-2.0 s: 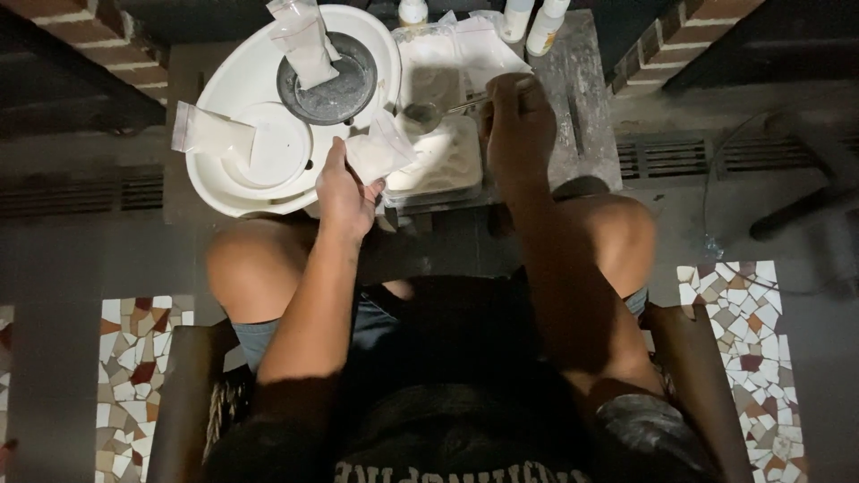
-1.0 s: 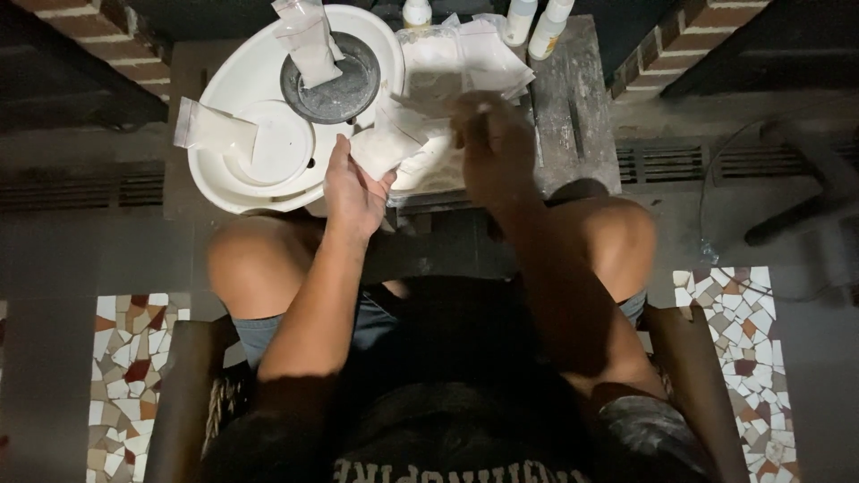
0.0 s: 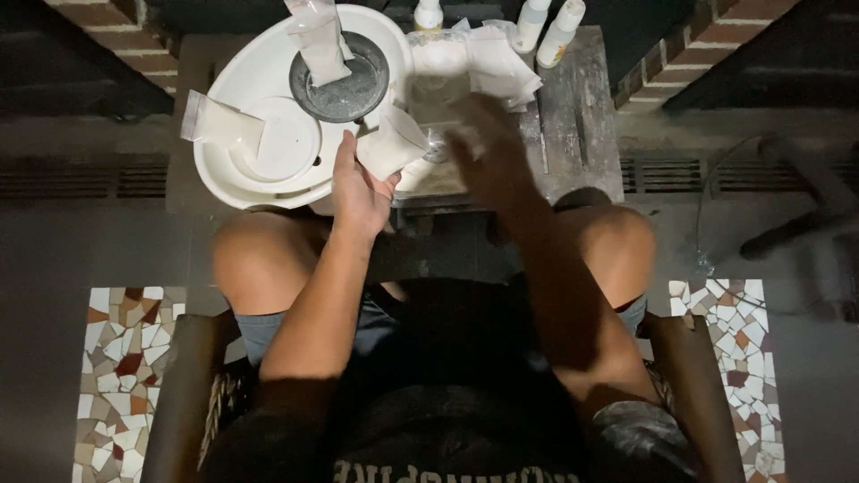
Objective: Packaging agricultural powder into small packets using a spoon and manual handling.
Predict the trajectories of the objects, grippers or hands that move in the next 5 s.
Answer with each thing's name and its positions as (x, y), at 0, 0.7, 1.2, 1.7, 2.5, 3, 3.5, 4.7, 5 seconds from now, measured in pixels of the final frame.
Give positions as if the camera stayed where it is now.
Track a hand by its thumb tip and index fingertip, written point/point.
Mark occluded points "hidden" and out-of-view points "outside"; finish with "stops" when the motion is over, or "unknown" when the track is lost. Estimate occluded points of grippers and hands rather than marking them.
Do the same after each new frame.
small clear plastic packet of white powder: (391, 145) (403, 148) (410, 155) (412, 161) (410, 162) (408, 161) (409, 159) (398, 153) (369, 135)
left hand: (347, 127)/(376, 136) (369, 137)/(376, 140) (373, 137)/(389, 154) (380, 136)/(394, 151) (379, 135)/(393, 150) (376, 133)/(392, 152) (377, 133)/(392, 151) (365, 127)/(389, 139) (337, 117)/(361, 125)
right hand: (448, 129)/(453, 106) (427, 153)/(433, 146) (438, 145)/(434, 139) (425, 159)/(421, 144) (424, 154)/(419, 150) (427, 153)/(418, 147) (422, 148)/(422, 144) (418, 139)/(418, 136) (439, 171)/(437, 173)

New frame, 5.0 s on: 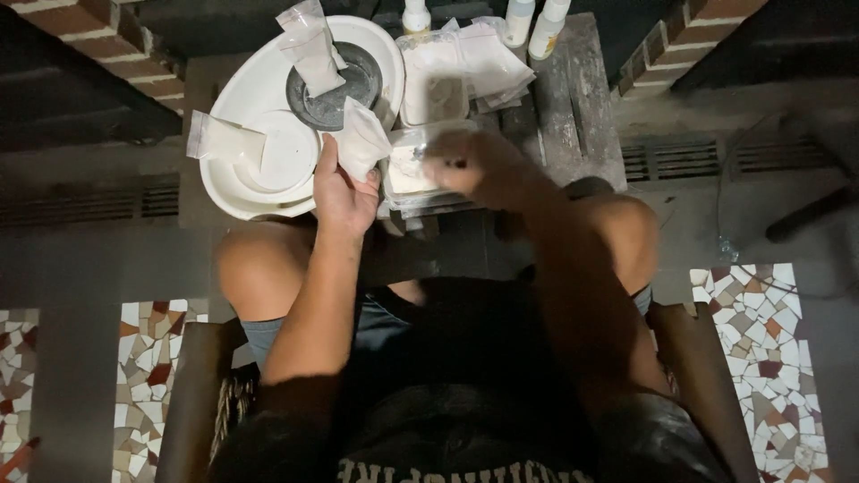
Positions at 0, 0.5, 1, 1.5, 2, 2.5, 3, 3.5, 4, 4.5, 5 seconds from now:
small clear plastic packet of white powder: (361, 141) (378, 148) (401, 151) (411, 164) (413, 149) (373, 131) (366, 130) (357, 134) (372, 158) (391, 171) (388, 173)
metal spoon: (420, 156) (420, 156) (420, 156) (420, 156) (420, 156) (420, 156) (439, 144) (412, 136) (412, 134) (436, 130) (452, 137)
left hand: (328, 126)/(353, 132) (339, 131)/(366, 137) (357, 146)/(384, 145) (423, 179)/(404, 151) (387, 145)/(395, 142) (337, 133)/(359, 130) (328, 132)/(349, 129) (320, 142)/(339, 136) (334, 164)/(352, 162) (354, 172)/(368, 171) (349, 173)/(364, 177)
right hand: (428, 172)/(427, 174) (415, 167)/(411, 147) (411, 149)/(419, 155) (427, 157)/(424, 158) (431, 129)/(437, 131) (456, 131)/(489, 121) (472, 147)/(480, 147) (449, 132)/(444, 145) (446, 130)/(443, 136) (472, 119)/(474, 122) (506, 117)/(498, 123)

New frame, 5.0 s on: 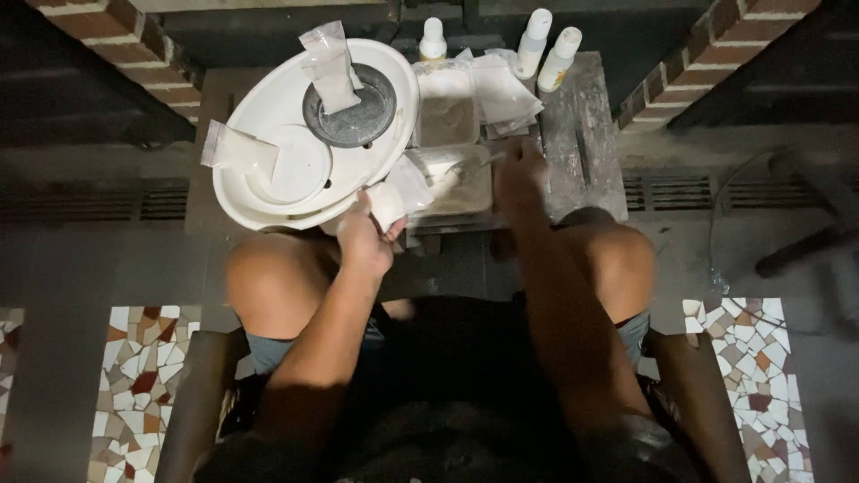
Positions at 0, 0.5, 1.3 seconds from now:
small clear plastic packet of white powder: (397, 193) (392, 172) (413, 166)
metal spoon: (471, 165) (474, 137) (457, 135)
left hand: (360, 191)/(373, 195) (356, 168)/(373, 172) (369, 158)/(392, 161)
right hand: (514, 146)/(506, 151) (544, 112)/(529, 124) (486, 126)/(476, 139)

